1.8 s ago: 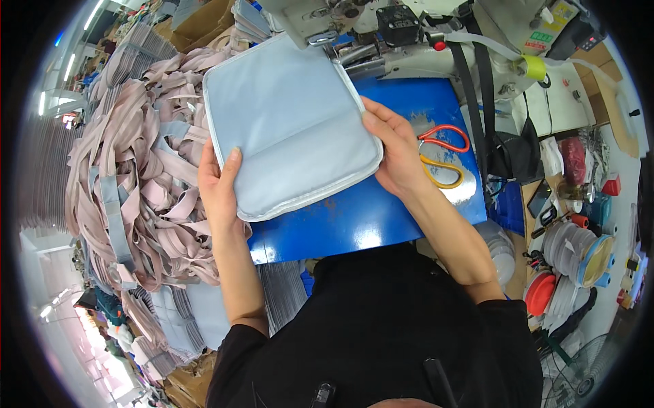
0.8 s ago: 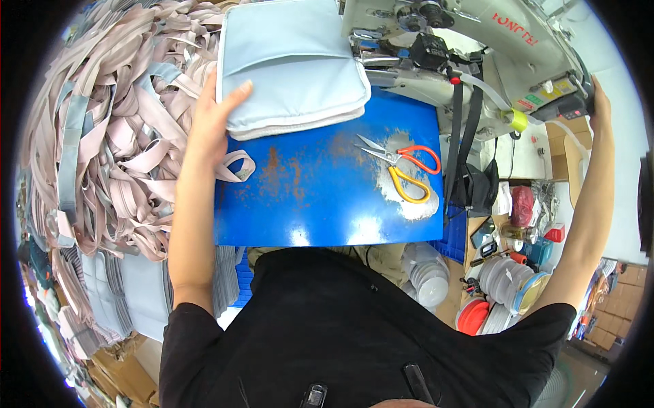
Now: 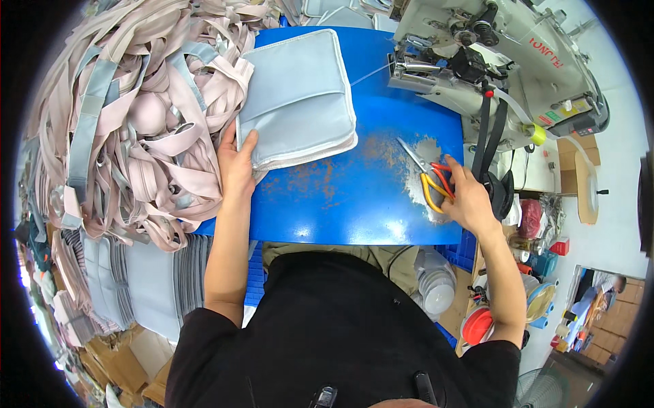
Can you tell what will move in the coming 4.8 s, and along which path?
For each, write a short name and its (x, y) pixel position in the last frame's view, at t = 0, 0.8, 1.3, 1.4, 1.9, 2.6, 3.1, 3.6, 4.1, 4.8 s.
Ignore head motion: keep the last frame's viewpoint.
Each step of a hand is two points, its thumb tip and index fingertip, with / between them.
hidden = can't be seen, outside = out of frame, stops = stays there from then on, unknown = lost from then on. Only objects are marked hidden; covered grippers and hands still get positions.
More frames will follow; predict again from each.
light blue padded pouch with bound edges: (297, 99) (307, 99) (336, 34) (353, 7) outside stops
scissors with red and yellow handles: (427, 171) (394, 126) (410, 151) (413, 144) (413, 149) (412, 149) (413, 149) (422, 149) stops
pink zipper loop strip: hidden hidden hidden hidden hidden hidden (119, 39) outside (331, 148) (358, 146)
left hand: (256, 132)/(245, 116) (261, 123)/(255, 110) (295, 36)/(269, 33) (334, 6)/outside (126, 67)/(122, 58) unknown
right hand: (454, 200)/(451, 162) (380, 156)/(396, 123) (402, 165)/(421, 140) (412, 162)/(428, 139) (419, 168)/(423, 148) (419, 166)/(422, 153) (421, 163)/(426, 144) (378, 71)/(317, 80) (361, 153)/(350, 154) (388, 150)/(372, 134)

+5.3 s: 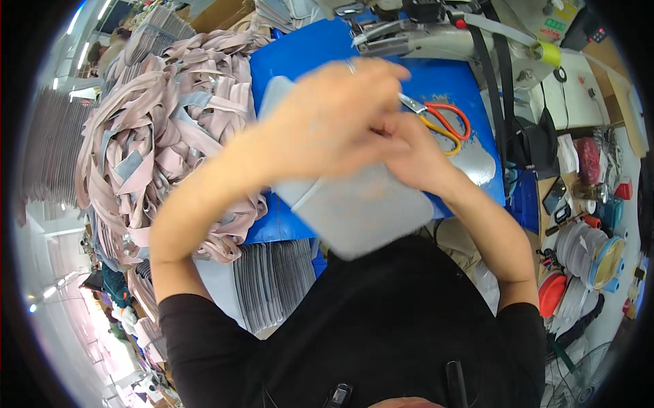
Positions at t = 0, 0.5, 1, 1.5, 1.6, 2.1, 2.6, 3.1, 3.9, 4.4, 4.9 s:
pink zipper loop strip: (348, 132) (341, 136) (334, 134) (331, 141) (331, 142) (333, 125) (398, 212) hidden hidden (349, 150) (375, 147)
blue mesh-pocket panel with pink back: (342, 189) (334, 193) (339, 191) (335, 194) (335, 194) (331, 178) (327, 135) (332, 114) (327, 102) (324, 82) (319, 59)
left hand: (393, 143)/(389, 108) (323, 159)/(312, 144) (290, 139)/(276, 129) (291, 145)/(278, 136) (291, 146)/(277, 137) (291, 115)/(275, 116) (311, 56)/(308, 49) (325, 32)/(337, 11) (335, 21)/(347, 2) (328, 138)/(364, 96) (303, 110)/(364, 82)
right hand: (360, 139)/(351, 134) (353, 153)/(356, 152) (371, 161)/(379, 157) (375, 168)/(371, 163) (375, 168)/(372, 163) (374, 154)/(370, 151) (368, 101)/(357, 99) (373, 69)/(363, 68) (374, 52)/(367, 57) (370, 49)/(357, 52) (377, 84)/(367, 73)

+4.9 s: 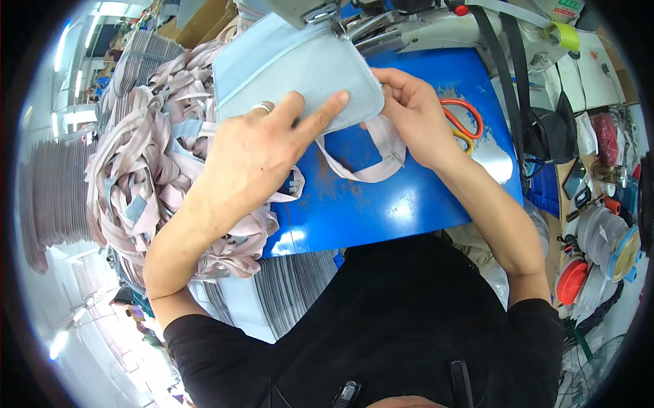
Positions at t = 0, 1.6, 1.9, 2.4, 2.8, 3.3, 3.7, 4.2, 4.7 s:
pink zipper loop strip: (373, 168) (368, 74) (370, 158) (353, 111) (363, 111) (376, 93) (395, 120) (357, 163) (328, 117)
blue mesh-pocket panel with pink back: (296, 76) (308, 107) (288, 84) (319, 42) (272, 152) (337, 136) (331, 145) (306, 89) (313, 47)
left hand: (288, 138)/(350, 98) (321, 165)/(356, 114) (294, 127)/(345, 88) (279, 73)/(318, 47) (315, 89)/(337, 55) (376, 153)/(362, 97) (328, 216)/(374, 182) (299, 154)/(363, 114) (273, 74)/(328, 49)
right hand: (368, 93)/(356, 79) (361, 81)/(350, 62) (359, 77)/(350, 58) (356, 75)/(344, 57) (359, 80)/(343, 58) (383, 114)/(373, 98) (400, 145)/(387, 149) (378, 117)/(361, 105) (351, 64)/(342, 60)

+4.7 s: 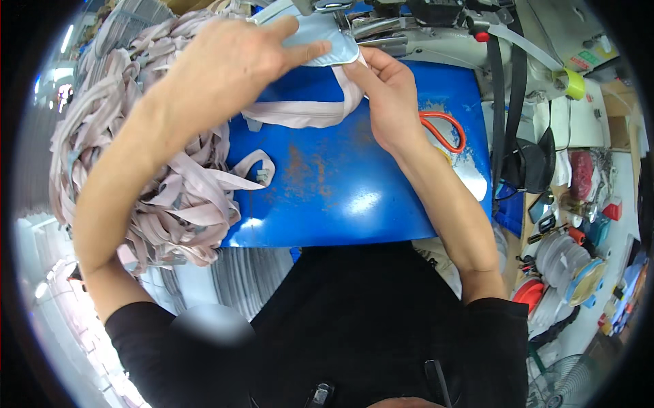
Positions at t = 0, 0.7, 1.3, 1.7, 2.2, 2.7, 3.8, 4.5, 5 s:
pink zipper loop strip: (312, 113) (355, 136) (366, 115) (343, 136) (370, 144) (345, 107) (328, 78) (335, 193) hidden
blue mesh-pocket panel with pink back: (312, 36) (244, 76) (298, 88) (303, 77) (304, 92) (287, 50) (258, 123) (286, 120) (325, 132)
left hand: (262, 58)/(328, 41) (333, 76)/(346, 51) (332, 142)/(342, 101) (304, 119)/(322, 86) (342, 143)/(376, 120) (331, 92)/(362, 69) (296, 57)/(332, 38) (332, 67)/(337, 45) (351, 63)/(360, 50)
right hand: (348, 61)/(338, 54) (349, 59)/(339, 55) (375, 140)/(366, 111) (335, 109)/(369, 110) (370, 138)/(363, 121) (353, 82)/(344, 75) (347, 60)/(345, 58) (349, 53)/(342, 53) (362, 71)/(355, 64)

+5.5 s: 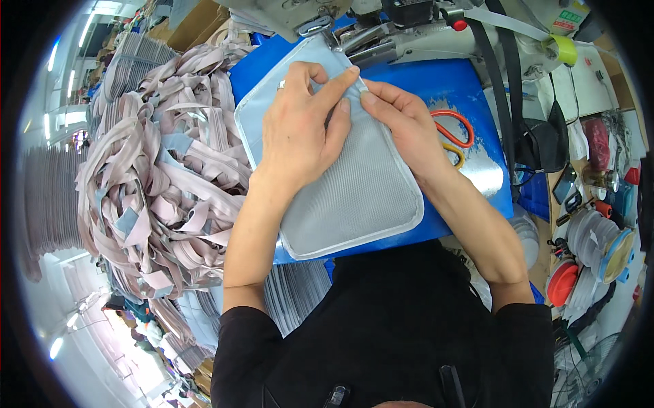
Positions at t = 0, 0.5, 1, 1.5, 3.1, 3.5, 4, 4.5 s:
scissors with red and yellow handles: (448, 131) (448, 131) (448, 131) (448, 131) (448, 131) (408, 138) (352, 121) (440, 130)
pink zipper loop strip: hidden hidden hidden hidden (279, 198) (275, 203) (355, 191) (433, 181)
blue mesh-pocket panel with pink back: (332, 153) (323, 132) (301, 137) (301, 140) (256, 122) (263, 138) (256, 141) (356, 209)
left hand: (341, 108)/(354, 75) (269, 129)/(251, 105) (237, 156)/(221, 125) (234, 153)/(215, 119) (237, 150)/(234, 141) (231, 147)/(237, 136) (221, 153)/(226, 141) (353, 253)/(349, 224)
right hand: (366, 97)/(347, 88) (351, 65)/(335, 66) (455, 21)/(424, 35) (354, 81)/(340, 72) unknown

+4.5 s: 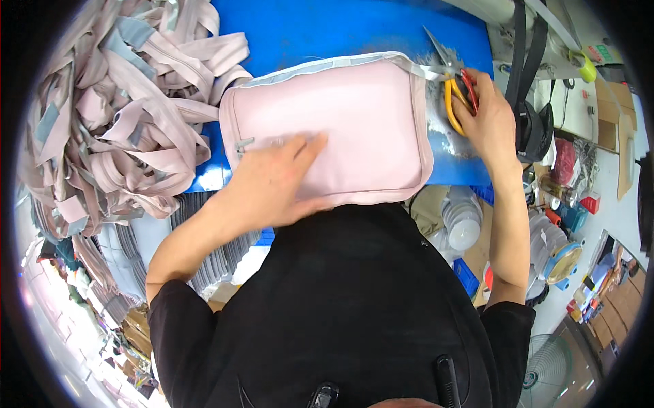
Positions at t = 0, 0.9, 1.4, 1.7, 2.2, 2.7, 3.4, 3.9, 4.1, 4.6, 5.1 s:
pink zipper loop strip: (417, 128) (340, 179) (326, 176) (327, 179) (327, 179) (327, 179) (327, 179) (327, 179) (327, 179) (316, 78) (349, 114)
blue mesh-pocket panel with pink back: (327, 133) (333, 110) (322, 122) (315, 125) (315, 125) (315, 125) (315, 125) (315, 125) (315, 125) (311, 70) (329, 104)
plain blue-gray fabric panel: hidden hidden hidden (174, 250) (174, 250) (156, 275) (205, 266) (320, 136) (322, 126) (325, 146) (340, 171)
left hand: (314, 186)/(318, 148) (359, 115)/(355, 55) (273, 96)/(271, 54) (107, 185)/(100, 156) (113, 233)/(115, 229) (166, 245)/(149, 218) (99, 246)/(80, 230) (247, 80)/(236, 86) (256, 56)/(252, 55) (247, 96)/(235, 88) (263, 133)/(221, 145)
right hand: (458, 98)/(470, 75) (404, 124)/(387, 106) (420, 128)/(414, 96) unknown

